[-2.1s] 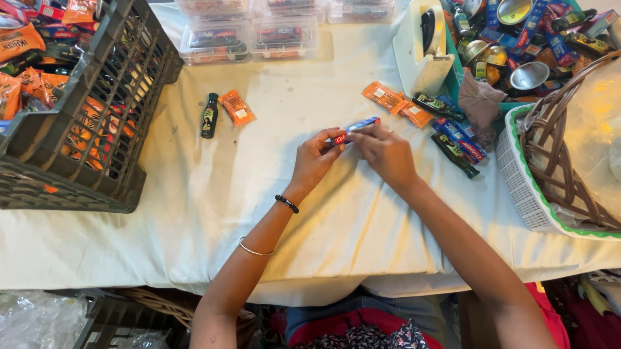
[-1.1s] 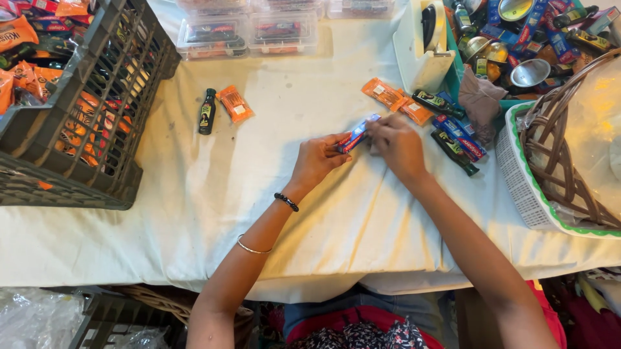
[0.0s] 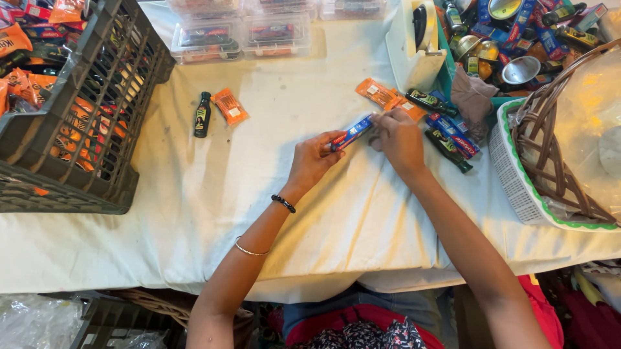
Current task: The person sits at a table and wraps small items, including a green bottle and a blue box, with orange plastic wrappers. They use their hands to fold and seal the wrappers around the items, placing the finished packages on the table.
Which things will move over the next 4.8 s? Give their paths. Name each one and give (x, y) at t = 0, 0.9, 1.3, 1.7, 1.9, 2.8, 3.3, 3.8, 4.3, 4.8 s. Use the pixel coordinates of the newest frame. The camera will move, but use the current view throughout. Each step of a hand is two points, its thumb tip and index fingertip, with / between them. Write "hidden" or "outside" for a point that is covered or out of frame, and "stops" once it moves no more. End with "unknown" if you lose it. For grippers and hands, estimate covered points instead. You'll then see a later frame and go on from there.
small brownish wiping cloth: (375, 142) (347, 160) (372, 147) (367, 148) (365, 149) (374, 149) (378, 147) (371, 150) (375, 147) (378, 144)
right hand: (380, 126)/(374, 118) (353, 145)/(347, 138) (370, 125)/(369, 117) (345, 150)/(337, 141) (362, 129)/(361, 126) (369, 130)/(366, 122) (369, 126)/(366, 121) (363, 130)/(360, 126) (349, 150)/(339, 141) (349, 145)/(343, 139)

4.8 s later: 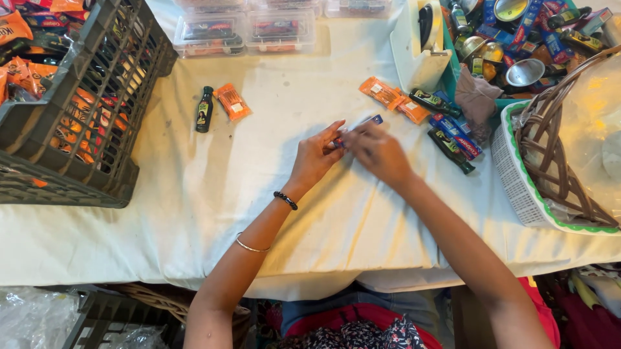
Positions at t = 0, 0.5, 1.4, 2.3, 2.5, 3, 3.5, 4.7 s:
small brownish wiping cloth: (381, 142) (384, 139) hidden (371, 151) (382, 144) hidden hidden hidden
right hand: (352, 142)/(346, 135) (383, 118)/(382, 111) (348, 143)/(343, 133) (363, 133)/(356, 129) (375, 122)/(373, 116) (373, 123)/(369, 119) (356, 146)/(347, 136) (358, 143)/(347, 133)

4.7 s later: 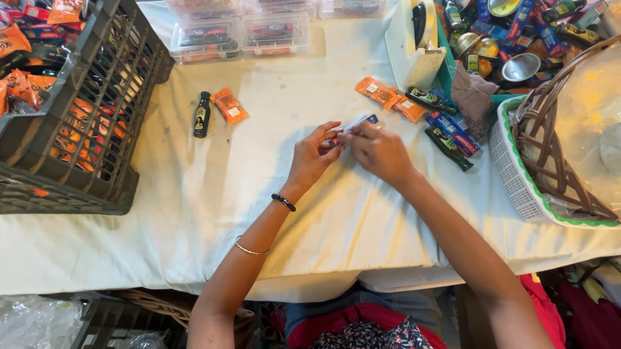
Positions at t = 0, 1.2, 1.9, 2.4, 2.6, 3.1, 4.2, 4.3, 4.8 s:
blue and red toothpaste box: (352, 129) (359, 131) (346, 141) (359, 135) (361, 137) (354, 132) (353, 134) (352, 131) (338, 134)
small brownish wiping cloth: hidden hidden hidden (363, 121) (367, 126) (383, 126) (385, 131) (382, 129) (355, 141)
left hand: (342, 147)/(338, 122) (341, 158)/(343, 119) (340, 156)/(341, 120) (342, 152)/(345, 121) (345, 153)/(349, 123) (343, 149)/(344, 121) (342, 153)/(344, 129) (342, 148)/(339, 130) (351, 150)/(342, 136)
right hand: (354, 144)/(343, 135) (349, 150)/(338, 142) (360, 141)/(348, 132) (368, 123)/(370, 104) (374, 125)/(373, 107) (384, 114)/(381, 107) (378, 127)/(374, 111) (378, 127)/(375, 110) (356, 137)/(354, 139)

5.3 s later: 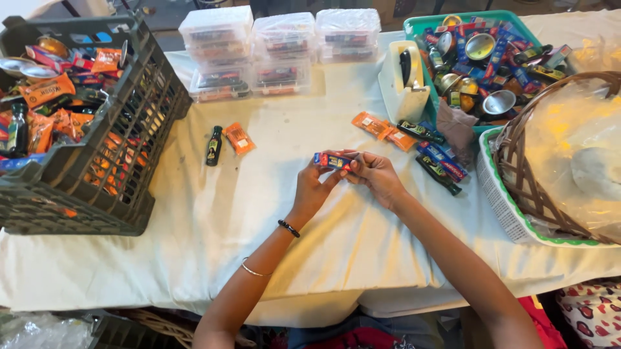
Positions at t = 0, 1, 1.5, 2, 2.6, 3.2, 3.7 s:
blue and red toothpaste box: (335, 162) (328, 160) (326, 168) (330, 161) (331, 164) (329, 162) (271, 138)
small brownish wiping cloth: (357, 161) (359, 155) (360, 151) (330, 200) (320, 204) (319, 203) (379, 154)
left hand: (345, 171)/(341, 158) (328, 161)/(316, 143) (323, 161)/(330, 157) (317, 161)/(335, 162) (294, 152)/(334, 156) (294, 149)/(332, 155) (283, 145)/(270, 130)
right hand: (353, 161)/(344, 155) (336, 183)/(331, 150) (360, 155)/(355, 139) (335, 191)/(321, 186) (328, 196)/(318, 194) (328, 195)/(316, 191) (386, 144)/(379, 138)

